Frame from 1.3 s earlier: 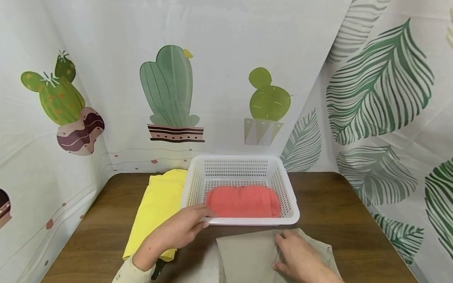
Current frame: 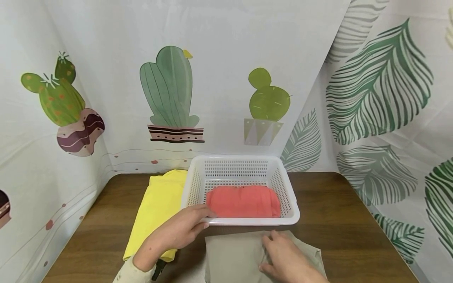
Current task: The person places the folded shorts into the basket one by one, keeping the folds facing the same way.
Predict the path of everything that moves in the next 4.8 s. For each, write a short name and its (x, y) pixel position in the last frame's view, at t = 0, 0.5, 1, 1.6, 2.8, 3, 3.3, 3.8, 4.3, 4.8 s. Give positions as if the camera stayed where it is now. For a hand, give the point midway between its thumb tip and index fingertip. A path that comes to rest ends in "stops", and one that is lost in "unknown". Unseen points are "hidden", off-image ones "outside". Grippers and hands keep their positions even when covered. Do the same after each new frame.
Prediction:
folded khaki shorts: (258, 263) (254, 263) (251, 263) (246, 263) stops
left hand: (214, 223) (214, 223) (214, 222) (214, 222) (215, 223) (214, 223) (216, 231) (217, 244) (214, 251) (212, 250)
right hand: (264, 259) (261, 260) (257, 260) (252, 261) (254, 259) (257, 258) (262, 256) (271, 253) (279, 248) (279, 245)

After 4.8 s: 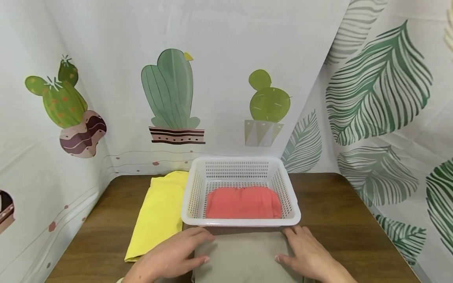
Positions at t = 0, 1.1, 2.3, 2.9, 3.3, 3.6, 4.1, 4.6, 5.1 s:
left hand: (213, 250) (211, 252) (210, 256) (212, 261) (215, 256) (216, 254) (216, 253) (220, 261) (217, 266)
right hand: (280, 246) (283, 251) (278, 246) (279, 249) (278, 247) (278, 242) (277, 245) (280, 259) (281, 258)

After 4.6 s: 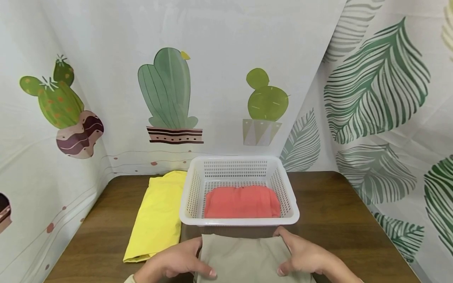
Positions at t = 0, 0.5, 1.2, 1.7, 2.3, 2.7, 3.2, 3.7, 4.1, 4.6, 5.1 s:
folded khaki shorts: (248, 265) (249, 266) (250, 265) (253, 261) (254, 255) (255, 249) (255, 238) (255, 227) (253, 217) (250, 204) (249, 192)
left hand: (219, 261) (216, 265) (215, 263) (213, 254) (213, 244) (211, 238) (211, 222) (209, 210) (206, 199) (204, 187) (204, 174)
right hand: (279, 258) (280, 257) (283, 255) (285, 247) (288, 235) (288, 223) (288, 211) (288, 197) (287, 187) (285, 175) (283, 162)

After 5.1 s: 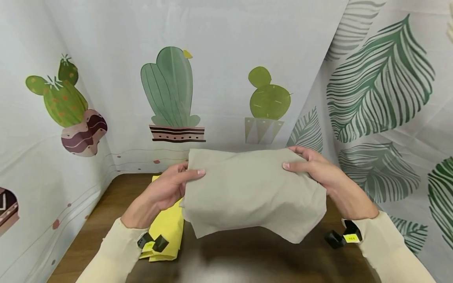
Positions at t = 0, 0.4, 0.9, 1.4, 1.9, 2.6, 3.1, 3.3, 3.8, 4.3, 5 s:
folded khaki shorts: (251, 190) (248, 180) (246, 174) (245, 168) (244, 165) (243, 162) (244, 170) (244, 174) (244, 184) (243, 190) (242, 194)
left hand: (206, 172) (207, 162) (206, 155) (207, 152) (210, 148) (210, 147) (210, 155) (211, 158) (212, 166) (214, 172) (211, 179)
right hand: (285, 161) (281, 151) (276, 145) (272, 141) (270, 139) (270, 137) (268, 146) (269, 151) (266, 160) (263, 170) (262, 177)

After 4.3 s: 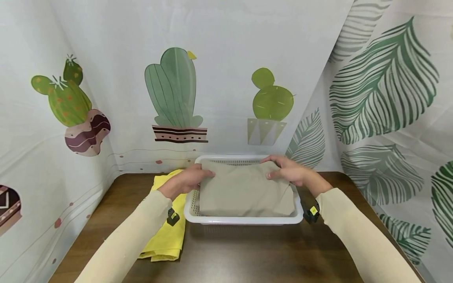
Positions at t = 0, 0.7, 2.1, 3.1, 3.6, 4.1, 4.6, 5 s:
left hand: (216, 173) (214, 180) (213, 184) (212, 183) (211, 185) (213, 187) (210, 184) (209, 187)
right hand: (266, 170) (264, 177) (264, 180) (267, 179) (269, 180) (270, 180) (273, 180) (276, 182)

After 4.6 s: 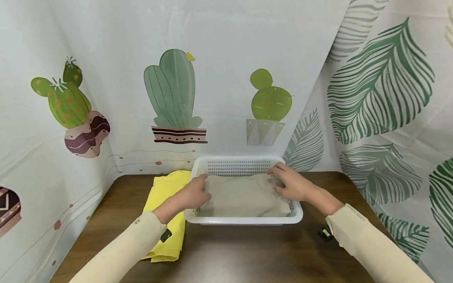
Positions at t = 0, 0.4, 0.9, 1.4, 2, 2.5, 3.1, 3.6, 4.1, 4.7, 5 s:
folded yellow shorts: (159, 201) (159, 201) (159, 201) (159, 201) (159, 201) (159, 201) (159, 201) (159, 201) (159, 201) (163, 216) (163, 216)
left hand: (209, 184) (209, 187) (209, 190) (206, 192) (197, 192) unknown
right hand: (272, 180) (275, 182) (277, 184) (281, 187) (286, 194) (290, 204) (296, 222) stops

